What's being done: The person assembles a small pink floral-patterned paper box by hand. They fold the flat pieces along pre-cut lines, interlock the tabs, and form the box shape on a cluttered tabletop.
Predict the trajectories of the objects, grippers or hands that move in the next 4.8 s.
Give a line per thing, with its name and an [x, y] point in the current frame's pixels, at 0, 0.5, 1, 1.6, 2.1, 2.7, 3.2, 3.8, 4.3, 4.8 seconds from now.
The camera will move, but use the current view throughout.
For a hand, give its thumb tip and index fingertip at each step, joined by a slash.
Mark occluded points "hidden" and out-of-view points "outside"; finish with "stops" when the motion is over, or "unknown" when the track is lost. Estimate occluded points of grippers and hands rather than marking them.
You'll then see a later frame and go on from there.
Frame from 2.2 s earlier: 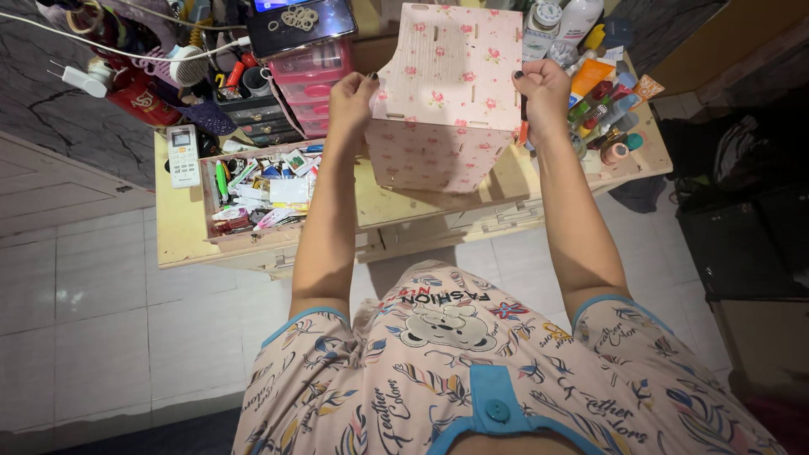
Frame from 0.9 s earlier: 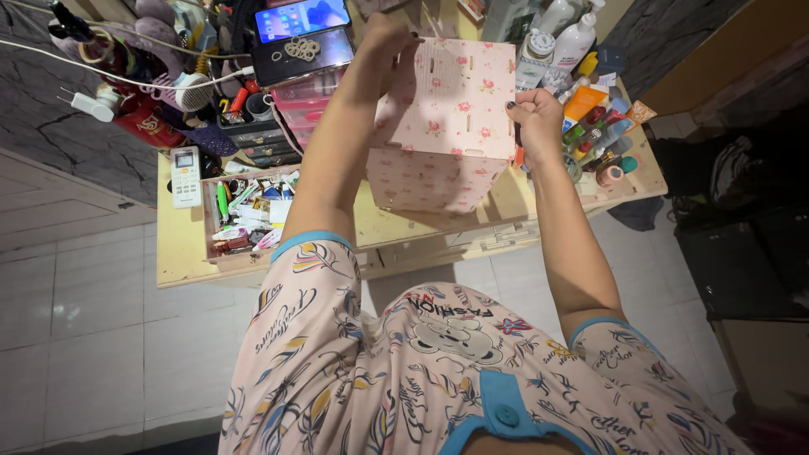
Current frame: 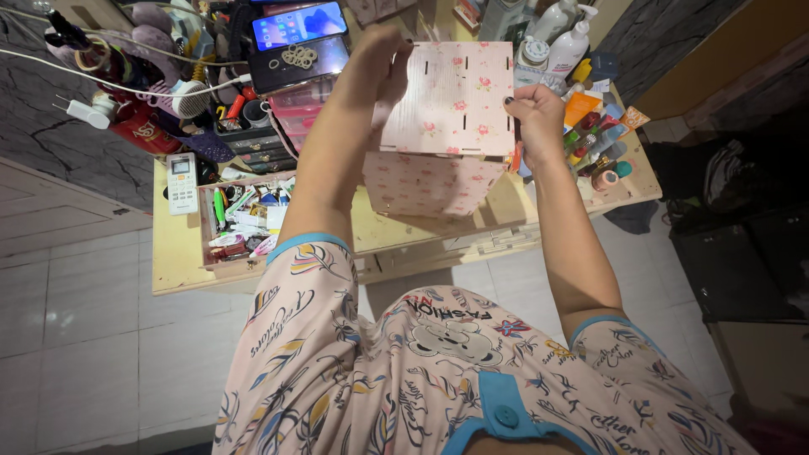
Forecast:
pink floral side panel with curved edge: [449, 99] [477, 63] outside [433, 42] [427, 84] [430, 109] hidden hidden hidden hidden
large pink floral slotted panel: [432, 186] [432, 186] [432, 186] [432, 186] [432, 186] [432, 186] [432, 186] [453, 209] [457, 188] [461, 179]
small pink floral shelf panel: hidden hidden [387, 134] [387, 134] [387, 134] [387, 134] hidden hidden hidden [365, 160]
small pink floral slotted divider: hidden hidden hidden [430, 117] [430, 117] [430, 117] hidden hidden [395, 152] [382, 136]
pink floral panel with rectangular window: hidden hidden [474, 121] [474, 121] [474, 121] [474, 121] [474, 121] [499, 125] [511, 123] hidden
left hand: [407, 48]/[399, 51] [409, 0]/outside [400, 57]/[390, 32] [407, 95]/[386, 45] [399, 102]/[371, 67] [404, 113]/[385, 69] [385, 106]/[379, 86] [403, 218]/[402, 213] [420, 184]/[414, 177] [442, 161]/[438, 157]
right hand: [508, 103]/[512, 97] [552, 55]/[551, 41] outside [474, 65]/[471, 54] [452, 104]/[451, 96] [452, 119]/[457, 108] [512, 100]/[509, 96] [508, 147]/[503, 116] [528, 151]/[517, 128] [508, 169]/[505, 150]

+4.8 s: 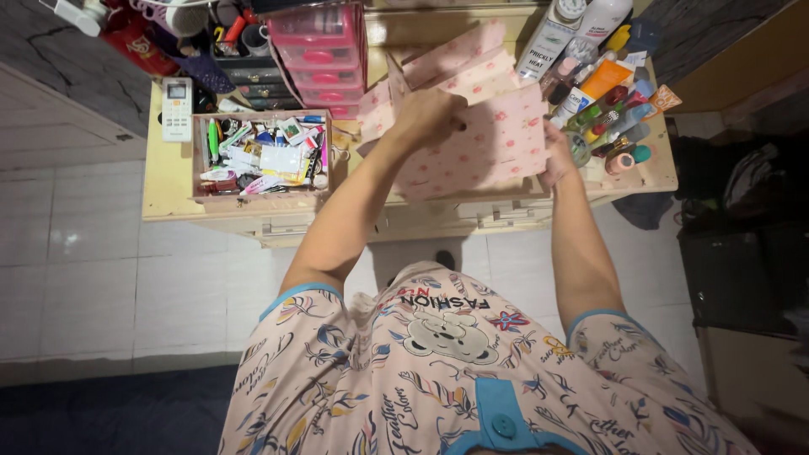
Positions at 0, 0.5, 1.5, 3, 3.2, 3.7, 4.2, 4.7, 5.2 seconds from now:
large pink floral slotted panel: [478, 145] [462, 167] [462, 178] outside outside [455, 10] [454, 19] [453, 30] [453, 30]
small pink floral slotted divider: [398, 86] [396, 110] [427, 112] [423, 103] [424, 92] [417, 89] [412, 90] [412, 93] [409, 97]
left hand: [460, 123]/[456, 118] [457, 144]/[459, 139] [440, 127]/[441, 133] [439, 114]/[432, 112] [436, 108]/[433, 101] [429, 102]/[404, 61] [421, 102]/[413, 90] [420, 105]/[409, 91] [413, 113]/[404, 93]
right hand: [530, 140]/[530, 118] [511, 153]/[506, 149] [522, 167]/[526, 152] outside outside outside [511, 4]/outside [461, 70]/[451, 67] [469, 62]/[459, 52]

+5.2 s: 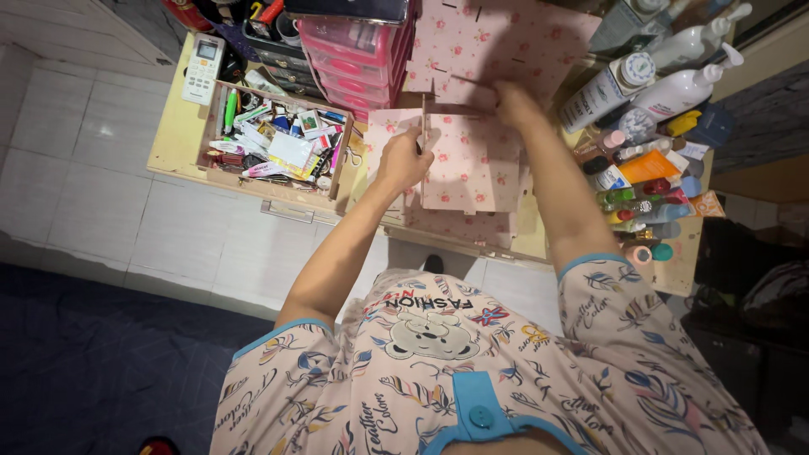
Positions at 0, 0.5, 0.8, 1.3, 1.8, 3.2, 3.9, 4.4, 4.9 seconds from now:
small pink floral shelf panel: [384, 133] [384, 133] [384, 133] [384, 133] [385, 146] [409, 171] [397, 126] [453, 109] [472, 103]
small pink floral slotted divider: [425, 136] [427, 139] [426, 150] [425, 156] [419, 145] [446, 162] [438, 165] stops
left hand: [426, 152]/[422, 128] [427, 155]/[424, 131] [428, 162]/[426, 136] [426, 164]/[423, 137] [421, 157]/[397, 113] [405, 161]/[399, 144] [378, 137]/[372, 114] [451, 85]/[459, 85] [460, 86]/[471, 78]
right hand: [502, 101]/[495, 87] [462, 127]/[458, 121] [433, 139]/[433, 136] [434, 135]/[433, 143] [446, 120]/[446, 125] [442, 163]/[447, 161] [449, 167]/[455, 171] [441, 176]/[450, 173] [446, 181]/[450, 175]

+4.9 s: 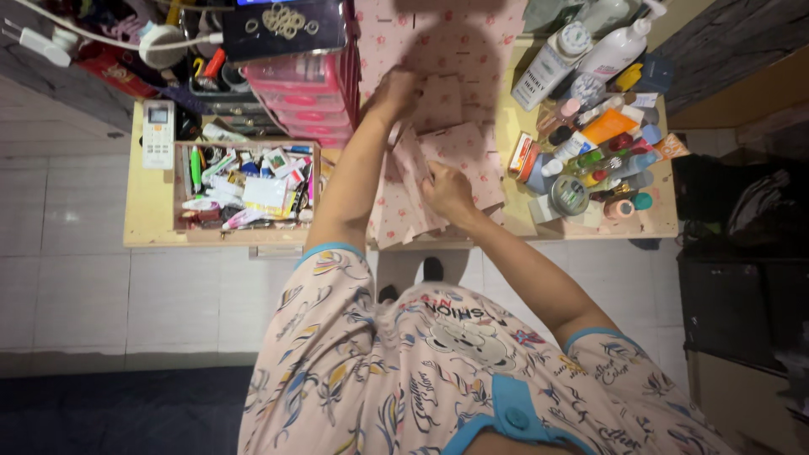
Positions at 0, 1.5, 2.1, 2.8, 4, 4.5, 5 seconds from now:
small pink floral shelf panel: [432, 101] hidden hidden hidden hidden hidden [424, 134]
small pink floral slotted divider: [415, 171] [424, 144] [410, 174] [400, 166] [425, 116] [435, 126] [489, 128]
medium pink floral tabbed panel: [465, 162] [465, 168] [456, 153] [496, 133] [458, 86] [456, 108] [503, 117]
long pink floral slotted panel: [399, 215] [399, 215] [399, 215] [399, 215] [399, 215] [399, 215] [435, 196]
left hand: [417, 89]/[426, 81] [443, 165]/[412, 124] [413, 160]/[389, 136] [409, 159]/[385, 133] [407, 118]/[401, 107] [390, 133]/[392, 120] [420, 234]/[400, 173]
right hand: [425, 180]/[427, 174] [497, 189]/[509, 186] [493, 177]/[499, 169] [526, 154]/[538, 143] [472, 82]/[476, 72] [479, 104]/[485, 89] [534, 120]/[545, 110]

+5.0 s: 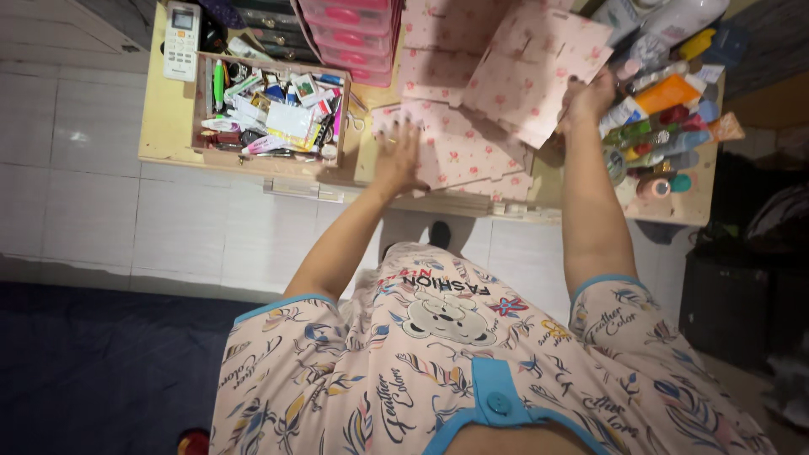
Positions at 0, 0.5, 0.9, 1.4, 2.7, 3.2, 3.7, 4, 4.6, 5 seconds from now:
large pink floral slotted panel: [455, 19] [455, 19] [455, 19] [455, 19] [455, 19] [455, 19] [455, 19] [455, 19] outside outside
small pink floral slotted divider: [518, 82] [559, 87] hidden hidden hidden hidden hidden hidden hidden hidden
medium pink floral tabbed panel: [537, 70] [575, 76] [598, 64] hidden hidden hidden hidden hidden hidden hidden
long pink floral slotted panel: [449, 145] [461, 147] [483, 126] [469, 61] [484, 100] [472, 103] [462, 109] [463, 93] stops
left hand: [429, 191]/[415, 123] [420, 187]/[430, 167] [426, 150]/[441, 135] [412, 95]/[425, 83] [429, 147]/[450, 132] [437, 150]/[438, 140] [513, 120]/[519, 92] [456, 66]/[456, 61] [437, 63]/[437, 54] [417, 26]/[418, 23]
right hand: [571, 78]/[586, 67] [607, 84]/[625, 77] [664, 50]/[689, 41] unknown

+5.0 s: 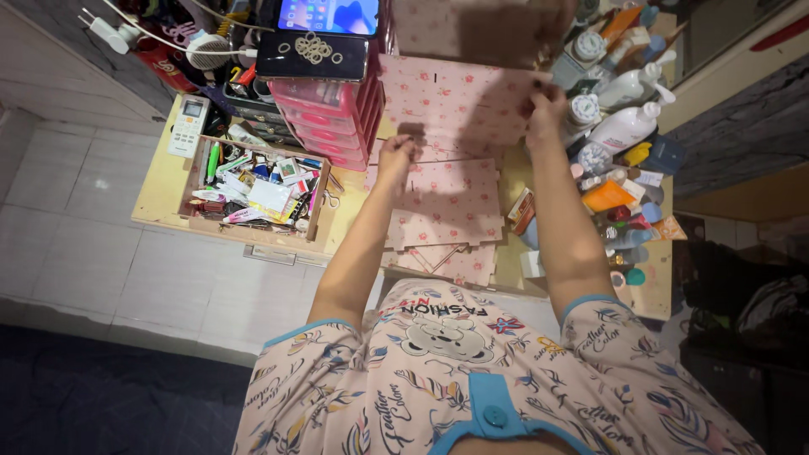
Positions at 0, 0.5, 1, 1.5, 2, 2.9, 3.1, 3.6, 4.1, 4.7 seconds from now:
large pink floral slotted panel: [461, 104] [462, 187] [456, 210] [453, 216] [445, 216] [463, 193] [466, 191] [459, 175] [451, 173] [438, 172]
pink floral panel with rectangular window: [442, 262] [442, 262] [442, 262] [442, 262] [442, 262] [442, 262] [442, 262] [464, 256] [450, 270] [425, 306]
left hand: [411, 139]/[412, 136] [386, 167]/[406, 173] [392, 229]/[394, 206] [387, 210]/[392, 212] [383, 210]/[389, 210] [395, 196]/[401, 195] [398, 193]/[404, 194] [395, 177]/[398, 172] [388, 175]/[393, 175] [377, 171]/[383, 171]
right hand: [534, 88]/[538, 81] [554, 192]/[554, 182] [519, 244]/[532, 219] [509, 249]/[516, 224] [505, 248]/[510, 227] [499, 271]/[498, 267] [487, 261]/[484, 263] [485, 254]/[484, 250] [487, 263]/[483, 259] [496, 270]/[490, 268]

